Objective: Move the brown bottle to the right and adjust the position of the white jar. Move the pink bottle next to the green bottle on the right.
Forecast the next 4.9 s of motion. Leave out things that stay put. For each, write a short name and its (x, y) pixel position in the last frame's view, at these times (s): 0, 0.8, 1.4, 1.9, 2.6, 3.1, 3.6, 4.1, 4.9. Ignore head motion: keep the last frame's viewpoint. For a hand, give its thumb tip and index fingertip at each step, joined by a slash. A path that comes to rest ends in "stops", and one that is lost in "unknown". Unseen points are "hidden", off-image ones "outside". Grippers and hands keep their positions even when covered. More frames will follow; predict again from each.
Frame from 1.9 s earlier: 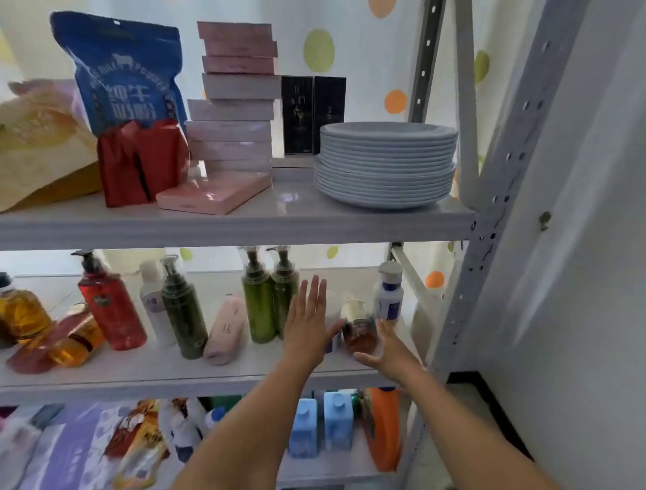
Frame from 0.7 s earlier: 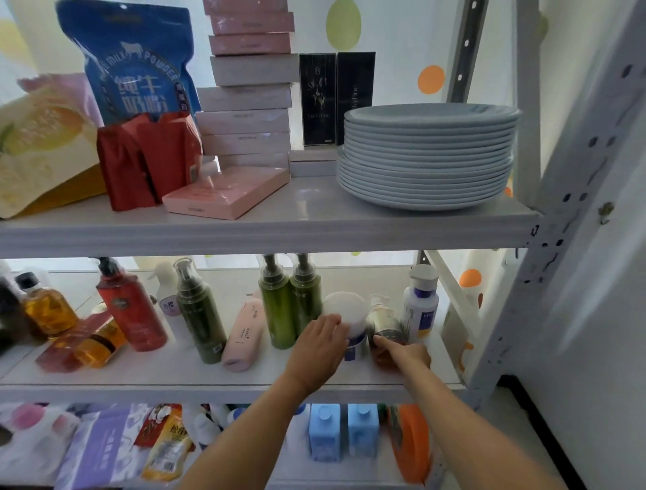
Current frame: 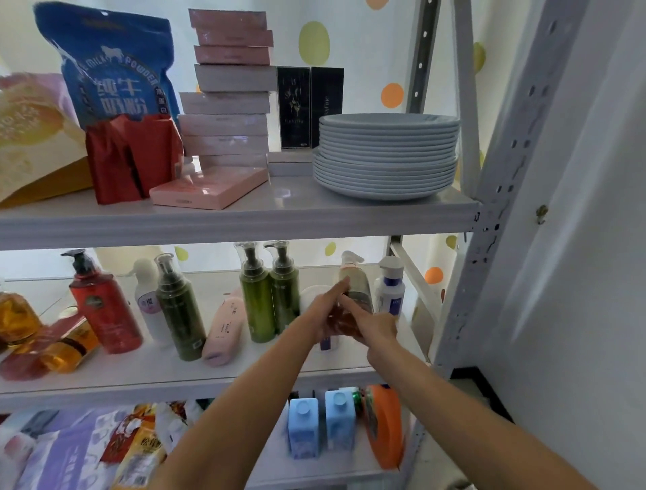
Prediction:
brown pump bottle with cream label: (352, 298) (303, 328) (311, 327) (319, 326) (318, 324) (317, 330) stops
white jar with blue band: (319, 315) (324, 308) (344, 311) (348, 311) (354, 314) stops
pale pink pump bottle: (225, 328) (225, 328) (225, 328) (225, 328) (225, 328) (225, 328) (217, 325) (213, 330) (212, 375)
left hand: (354, 281)/(355, 302) (304, 312)/(312, 321) (312, 311)/(316, 322) (321, 309)/(323, 321) (308, 322)/(307, 333) (211, 348)/(192, 372) (192, 344)/(172, 351) (192, 342)/(184, 341) (205, 356)/(213, 372)
right hand: (340, 298)/(370, 315) (310, 315)/(330, 286) (332, 313)/(357, 286) (345, 311)/(364, 280) (309, 344)/(328, 331) (281, 355)/(287, 355) (206, 331)/(233, 341) (198, 340)/(222, 341) (192, 389)/(216, 385)

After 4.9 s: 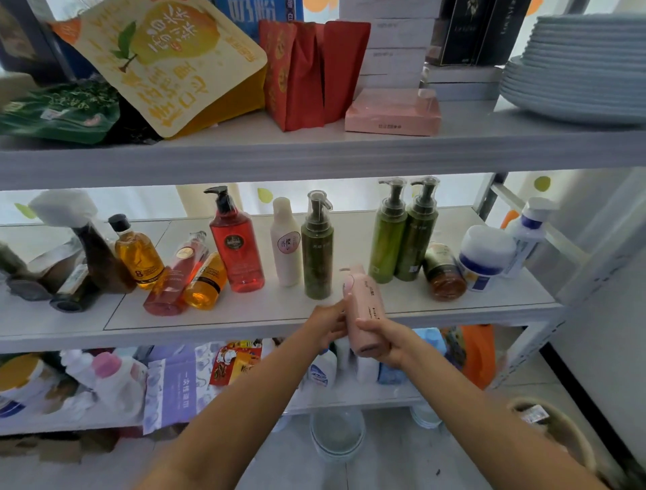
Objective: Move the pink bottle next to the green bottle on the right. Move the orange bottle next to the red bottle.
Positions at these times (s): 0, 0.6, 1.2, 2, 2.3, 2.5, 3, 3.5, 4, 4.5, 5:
pale pink pump bottle: (364, 312) (318, 365) (278, 345) (286, 341) (305, 325) (320, 309) (325, 289) (319, 271) (322, 283) stops
olive green pump bottle with clear cap: (317, 252) (317, 252) (317, 252) (339, 253) (355, 253) (360, 248) stops
orange bottle with silver cap: (207, 281) (207, 281) (207, 281) (207, 281) (207, 281) (207, 281) (207, 281) (207, 281) (207, 281) (207, 281) (194, 279)
left hand: (354, 295)/(354, 310) (328, 359)/(320, 355) (286, 343)/(282, 339) (291, 342)/(292, 333) (310, 324)/(307, 319) (326, 306)/(322, 304) (333, 282)/(323, 291) (313, 283)/(304, 279) (195, 285)/(199, 283) (165, 289)/(151, 291) (169, 289)/(164, 290)
right hand: (352, 325)/(360, 322) (308, 382)/(315, 376) (304, 291)/(338, 281) (322, 280)/(344, 268) (334, 278)/(359, 266) (340, 274)/(365, 262) (337, 283)/(338, 302) (329, 274)/(329, 293) (242, 297)/(237, 303) (182, 279)/(221, 291) (173, 285)/(208, 293)

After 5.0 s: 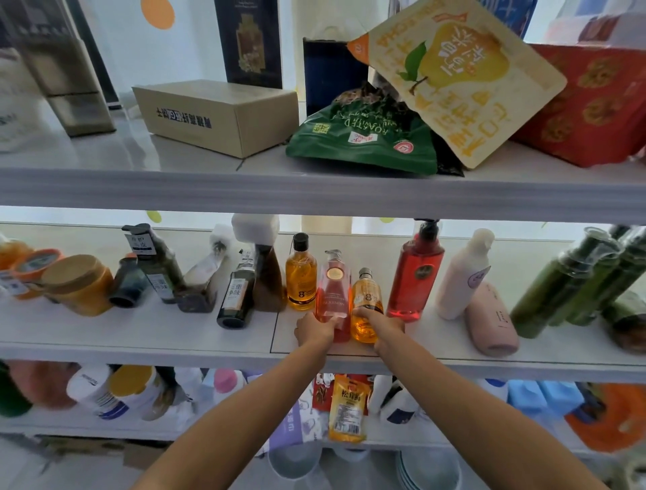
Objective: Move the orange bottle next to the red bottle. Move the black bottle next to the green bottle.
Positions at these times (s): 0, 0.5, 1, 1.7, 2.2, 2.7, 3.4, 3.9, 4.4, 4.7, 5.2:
orange bottle with silver cap: (365, 306) (357, 299) (337, 301) (330, 301) (331, 299) (334, 306) (328, 309) stops
translucent pinkish-red pump bottle: (334, 297) (333, 299) (340, 290) (348, 278) (349, 280) (365, 294) (370, 305) stops
black bottle with white label: (236, 295) (236, 295) (236, 295) (236, 295) (236, 295) (236, 295) (236, 295) (236, 295) (236, 295) (233, 289) (217, 292)
left hand: (338, 314)/(323, 313) (332, 312)/(333, 315) (341, 291)/(337, 303) (328, 290)/(325, 299) (328, 290)/(326, 298) (336, 296)/(329, 297) (287, 323)/(291, 331) (204, 317)/(204, 324) (195, 296)/(179, 281) (187, 294)/(193, 313) (212, 309)/(220, 309)
right hand: (347, 312)/(371, 320) (343, 304)/(371, 311) (332, 309)/(336, 313) (328, 326)/(339, 287) (314, 335)/(343, 286) (339, 337)/(368, 294) (321, 331)/(313, 303) (240, 316)/(255, 313) (215, 312)/(248, 310) (212, 304)/(241, 313) (196, 314)/(227, 311)

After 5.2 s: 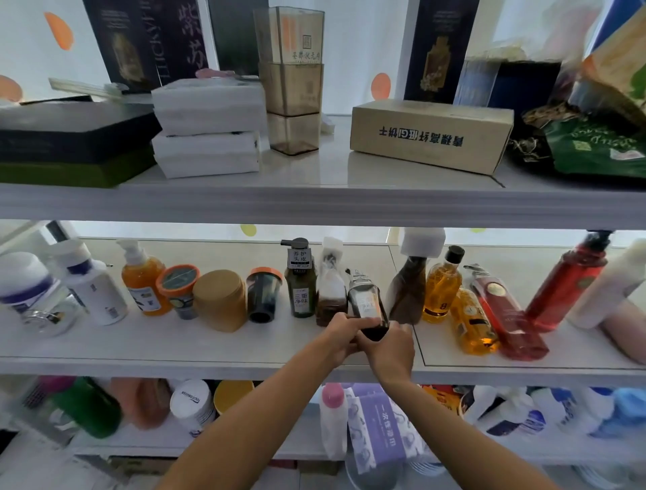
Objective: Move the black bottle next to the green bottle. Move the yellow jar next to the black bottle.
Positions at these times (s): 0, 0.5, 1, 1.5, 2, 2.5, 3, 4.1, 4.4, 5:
black bottle with white label: (367, 305) (330, 335) (235, 314) (266, 291) (270, 290) (271, 292) (300, 302) (284, 296) stops
brown bottle with clear plastic-wrapped top: (331, 286) (331, 286) (328, 285) (329, 275) (364, 276) (370, 295) stops
dark green square pump bottle: (301, 280) (301, 280) (301, 280) (301, 280) (301, 280) (302, 279) (333, 279) stops
yellow jar with gold lid: (220, 300) (220, 300) (220, 300) (220, 300) (220, 300) (220, 300) (220, 300) (220, 300) (223, 303) (216, 314)
left hand: (380, 323)/(372, 323) (321, 367)/(320, 340) (233, 337)/(238, 324) (269, 308)/(268, 300) (273, 307)/(271, 299) (276, 310)/(273, 300) (303, 320)/(301, 310) (218, 319)/(205, 272) (218, 312)/(235, 259) (219, 324)/(229, 280)
right hand: (355, 328)/(379, 324) (363, 357)/(373, 323) (316, 318)/(335, 284) (316, 312)/(320, 280) (349, 312)/(357, 279) (286, 297)/(307, 281) (323, 296)/(339, 286) (251, 330)/(269, 303) (251, 307)/(274, 286) (245, 306)/(274, 284)

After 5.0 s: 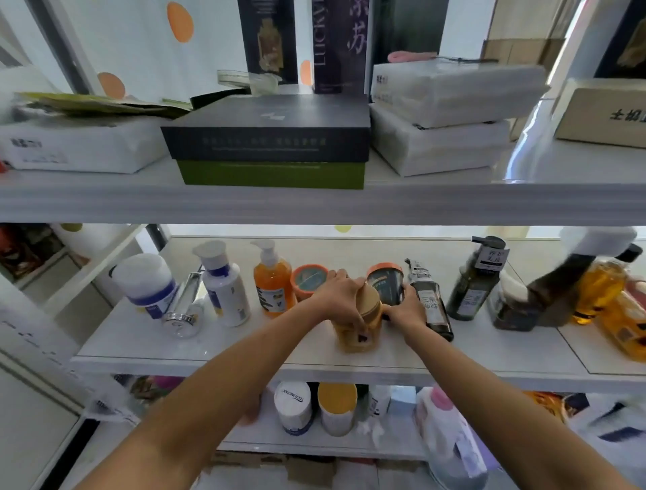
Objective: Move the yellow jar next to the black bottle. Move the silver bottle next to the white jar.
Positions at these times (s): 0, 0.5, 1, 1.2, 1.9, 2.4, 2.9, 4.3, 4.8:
yellow jar with gold lid: (358, 317) (339, 332) (389, 309) (404, 311) (406, 301) (399, 295) stops
black jar with orange lid: (386, 286) (355, 293) (353, 282) (352, 278) (354, 285) (352, 286) hidden (344, 297) (344, 297)
shiny silver pump bottle: (185, 306) (185, 306) (185, 306) (185, 306) (185, 306) (185, 306) (185, 306) (181, 309) (156, 314)
left hand: (370, 328)/(364, 281) (352, 346)/(344, 286) (407, 314)/(386, 267) (421, 313)/(400, 276) (361, 314)/(373, 291) (354, 312)/(372, 292) (280, 292)/(270, 284) (187, 311)/(182, 317) (135, 321)/(111, 305)
right hand: (378, 307)/(400, 284) (353, 308)/(367, 291) (396, 310)/(414, 284) (399, 327)/(412, 285) (393, 318)/(424, 289) (382, 311)/(422, 280) (303, 308)/(322, 262) (176, 302)/(186, 318) (143, 317)/(167, 319)

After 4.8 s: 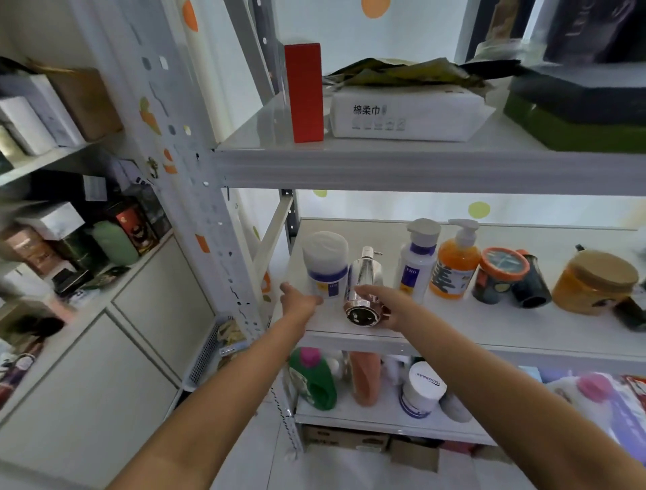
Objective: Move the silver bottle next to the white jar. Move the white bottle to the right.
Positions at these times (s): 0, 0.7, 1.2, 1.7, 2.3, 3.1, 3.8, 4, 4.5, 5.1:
shiny silver pump bottle: (364, 290) (376, 253) (327, 254) (314, 282) (326, 285) (348, 296) hidden hidden hidden hidden
white jar with blue band: (327, 265) (342, 261) (348, 252) (348, 252) (361, 260) (386, 264) hidden hidden hidden hidden
left hand: (323, 297)/(289, 281) (332, 294)/(330, 255) (312, 227)/(326, 248) (327, 269)/(312, 277) (343, 275)/(318, 275) (435, 299)/(396, 259) outside outside outside outside
right hand: (350, 292)/(360, 296) (367, 257)/(375, 262) (317, 262)/(330, 265) (348, 264)/(348, 232) (363, 275)/(352, 242) (479, 350)/(488, 284) outside outside outside outside

